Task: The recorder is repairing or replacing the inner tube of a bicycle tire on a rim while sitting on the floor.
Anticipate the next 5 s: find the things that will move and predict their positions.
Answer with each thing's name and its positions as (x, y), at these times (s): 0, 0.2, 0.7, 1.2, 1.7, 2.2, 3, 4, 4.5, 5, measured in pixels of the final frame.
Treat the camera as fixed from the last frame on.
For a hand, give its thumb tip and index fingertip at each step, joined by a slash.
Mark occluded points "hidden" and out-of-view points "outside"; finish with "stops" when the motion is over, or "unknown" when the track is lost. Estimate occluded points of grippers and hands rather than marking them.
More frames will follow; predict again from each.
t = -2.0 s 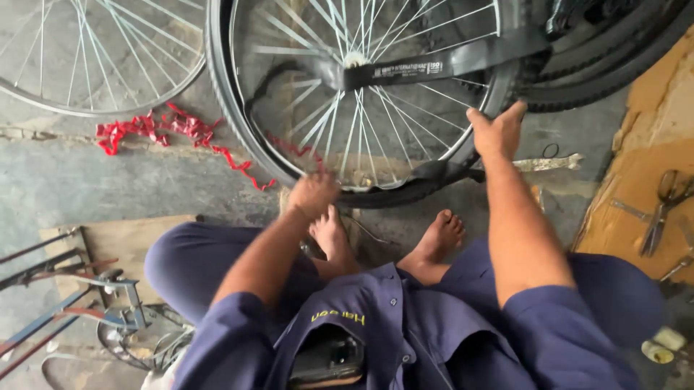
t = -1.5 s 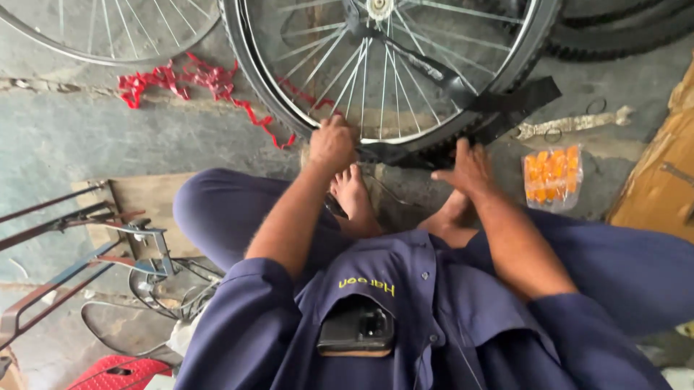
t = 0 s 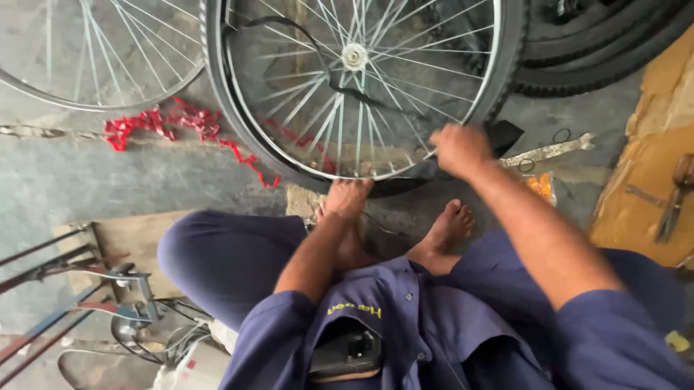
spoked bicycle wheel with black knobby tire: (355, 56) (343, 39) (331, 46) (323, 50) (324, 48) (353, 58) (420, 48) (430, 46) (423, 48) (434, 53)
black rubber inner tube: (418, 125) (538, 86) (371, 67) (367, 70) (360, 71) (377, 89) (420, 68) (527, 115) (509, 112) (534, 117)
left hand: (364, 187)/(365, 183) (334, 187)/(333, 175) (370, 199)/(373, 166) (365, 188)/(368, 180) (361, 188)/(365, 180) (372, 196)/(381, 185) (357, 191)/(363, 179) (366, 176)/(373, 166) (369, 175)/(370, 170) (323, 153)/(324, 144)
right hand: (440, 151)/(438, 142) (491, 88)/(488, 70) (368, 157)/(347, 145) (380, 187)/(382, 166) (389, 181)/(379, 172) (393, 199)/(398, 187) (426, 89)/(441, 60) (444, 166)/(431, 165) (392, 198)/(384, 174) (421, 196)/(415, 183)

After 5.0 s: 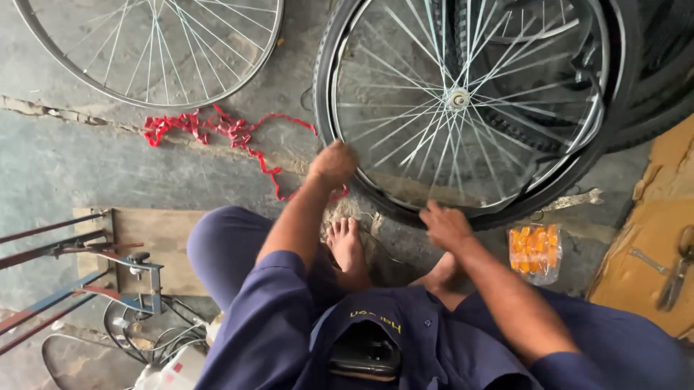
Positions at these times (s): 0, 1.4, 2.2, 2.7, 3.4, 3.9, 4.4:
spoked bicycle wheel with black knobby tire: (460, 100) (487, 110) (491, 117) (496, 122) (488, 113) (495, 107) (551, 103)
black rubber inner tube: (548, 168) (379, 155) (377, 180) (387, 71) (423, 26) (412, 30) outside
left hand: (345, 175)/(346, 168) (423, 225)/(424, 220) (362, 169)/(362, 166) (357, 134)/(355, 130) (373, 144)/(373, 127) (374, 150)/(360, 140) outside
right hand: (432, 229)/(428, 216) (494, 228)/(490, 206) (396, 221)/(398, 185) (375, 213)/(377, 185) (392, 208)/(399, 196) (487, 138)/(501, 143) (545, 129)/(503, 132)

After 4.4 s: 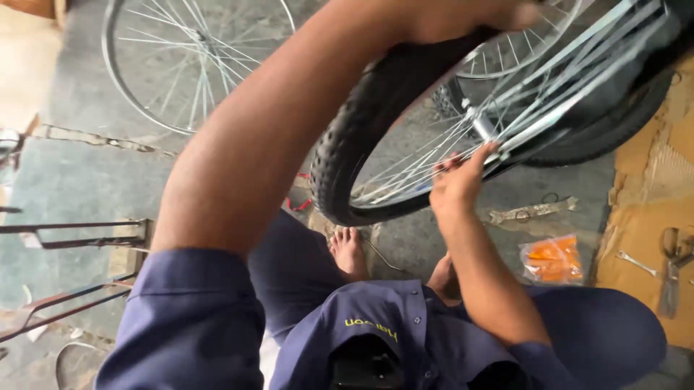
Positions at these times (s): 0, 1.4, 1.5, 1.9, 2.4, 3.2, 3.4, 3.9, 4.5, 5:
spoked bicycle wheel with black knobby tire: (483, 121) (488, 122) (488, 122) (510, 126) (509, 125) (510, 120) (523, 122) (522, 125) (541, 139) (537, 141)
black rubber inner tube: (596, 108) (569, 145) (572, 148) (577, 155) (603, 161) (583, 157) (583, 157) (599, 158) (572, 168) (512, 187)
right hand: (495, 148)/(461, 153) (364, 164)/(374, 137) (349, 160)/(356, 135) (381, 153)/(379, 141) (412, 157)/(407, 151) (354, 165)/(356, 148) (361, 159)/(366, 146) (486, 140)/(529, 115) (419, 141)/(429, 141) (390, 182)/(406, 159)

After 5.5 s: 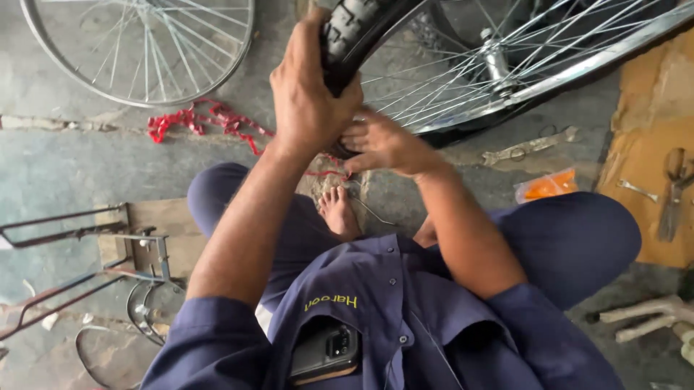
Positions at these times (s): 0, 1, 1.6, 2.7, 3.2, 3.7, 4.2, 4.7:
spoked bicycle wheel with black knobby tire: (497, 63) (496, 81) (503, 86) (446, 77) (446, 97) (454, 85) (452, 94) (462, 88)
left hand: (347, 77)/(321, 15) (387, 83)/(367, 6) (420, 130)/(387, 14) (364, 54)/outside (346, 78)/(312, 18) (333, 60)/(310, 30) (336, 58)/outside (352, 73)/(340, 12)
right hand: (345, 175)/(325, 132) (338, 163)/(338, 148) (365, 120)/(369, 105) (334, 197)/(318, 153) (348, 194)/(309, 125) (357, 202)/(337, 155) (329, 175)/(298, 140) (327, 121)/(326, 86)

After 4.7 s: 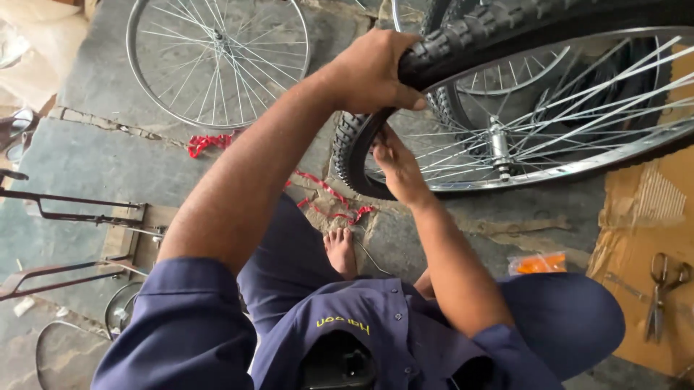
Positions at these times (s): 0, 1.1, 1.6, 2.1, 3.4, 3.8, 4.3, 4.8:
spoked bicycle wheel with black knobby tire: (499, 141) (527, 148) (559, 179) (542, 138) (508, 140) (517, 143) (519, 125) (537, 137)
small metal tire lever: hidden hidden hidden (372, 227) (391, 140) (358, 148) (397, 163) (377, 174)
right hand: (379, 144)/(382, 118) (380, 196)/(381, 178) (419, 181)/(419, 161) (373, 234)/(382, 232) (388, 153)/(376, 153) (333, 142)/(328, 157) (402, 167)/(398, 172) (358, 173)/(351, 178)

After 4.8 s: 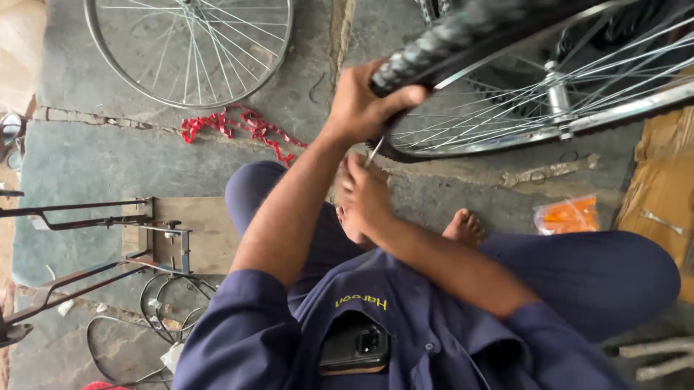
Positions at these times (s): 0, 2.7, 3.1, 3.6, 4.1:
spoked bicycle wheel with black knobby tire: (556, 92) (432, 6) outside outside hidden
bare silver spoked wheel rim: (189, 17) (189, 17) (177, 24) (189, 54) (144, 108)
left hand: (424, 98)/(407, 75) outside (251, 130)/(239, 120) (232, 141)/(218, 145) (127, 166)/(122, 162)
right hand: (352, 157)/(345, 164) (537, 135)/(580, 115) (546, 111)/(597, 79) (511, 77)/(529, 58) unknown

